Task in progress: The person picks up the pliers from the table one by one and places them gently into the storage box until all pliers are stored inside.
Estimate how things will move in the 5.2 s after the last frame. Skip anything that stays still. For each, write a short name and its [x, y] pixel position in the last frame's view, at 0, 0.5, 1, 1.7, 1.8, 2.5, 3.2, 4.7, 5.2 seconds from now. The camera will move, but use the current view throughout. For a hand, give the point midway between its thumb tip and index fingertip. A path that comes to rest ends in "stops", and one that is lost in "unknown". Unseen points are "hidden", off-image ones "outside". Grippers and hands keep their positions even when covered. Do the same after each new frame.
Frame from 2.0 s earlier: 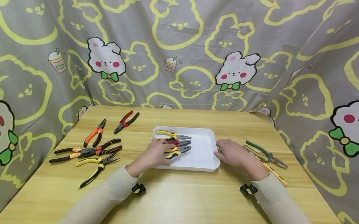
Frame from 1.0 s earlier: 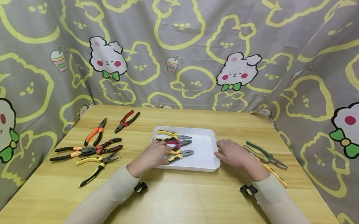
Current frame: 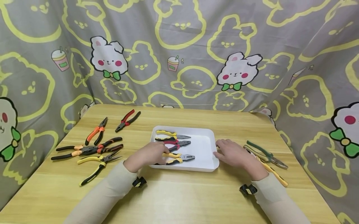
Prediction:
left hand: [167, 160] [169, 154] [167, 150] [161, 144] [160, 144] [139, 130] [119, 125] [99, 129] [100, 130]

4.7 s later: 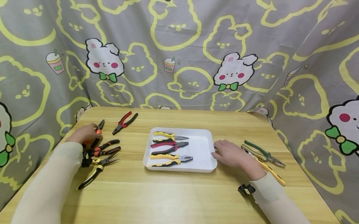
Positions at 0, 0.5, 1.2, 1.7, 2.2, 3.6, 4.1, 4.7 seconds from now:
orange needle-nose pliers: [97, 131] [98, 131] [99, 128] [101, 125] [111, 122] [148, 123] [163, 126] [180, 132]
left hand: [96, 132] [97, 132] [100, 127] [105, 125] [114, 122] [152, 125] [167, 129] [184, 134]

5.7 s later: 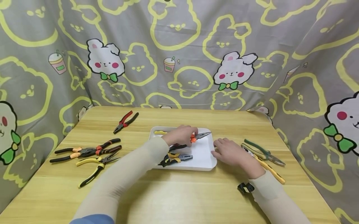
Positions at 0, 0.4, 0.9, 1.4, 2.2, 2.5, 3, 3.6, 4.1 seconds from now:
left hand: [194, 141] [197, 141] [195, 145] [192, 145] [191, 141] [193, 139] [189, 136] [181, 134] [171, 132]

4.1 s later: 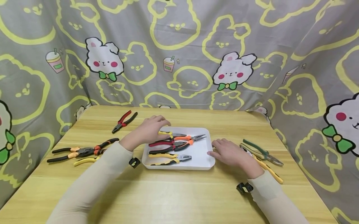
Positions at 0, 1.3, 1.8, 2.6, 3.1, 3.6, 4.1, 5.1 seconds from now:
yellow and black needle-nose pliers: [93, 161] [93, 161] [93, 161] [93, 161] [98, 164] [97, 165] [98, 164] [111, 151]
left hand: [170, 132] [130, 130] [116, 134] [102, 153] [103, 164] [101, 167] [102, 166] [115, 151]

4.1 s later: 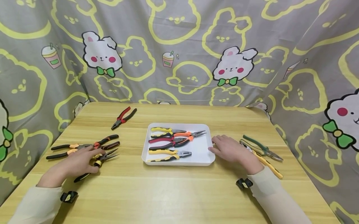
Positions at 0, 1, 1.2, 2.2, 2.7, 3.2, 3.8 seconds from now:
yellow and black needle-nose pliers: [98, 162] [110, 148] [117, 144] [145, 132] [158, 130] [167, 129] [170, 132]
left hand: [101, 164] [115, 149] [120, 145] [150, 135] [163, 132] [172, 131] [174, 135]

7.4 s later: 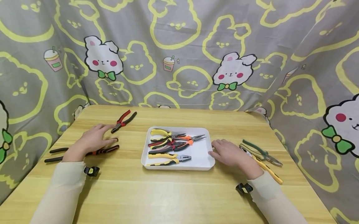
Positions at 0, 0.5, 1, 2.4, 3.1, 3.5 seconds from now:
black pliers with red-orange trim: [100, 151] [100, 151] [101, 147] [105, 145] [111, 141] [115, 139]
left hand: [115, 133] [111, 141] [108, 147] [111, 143] [119, 139] [124, 136]

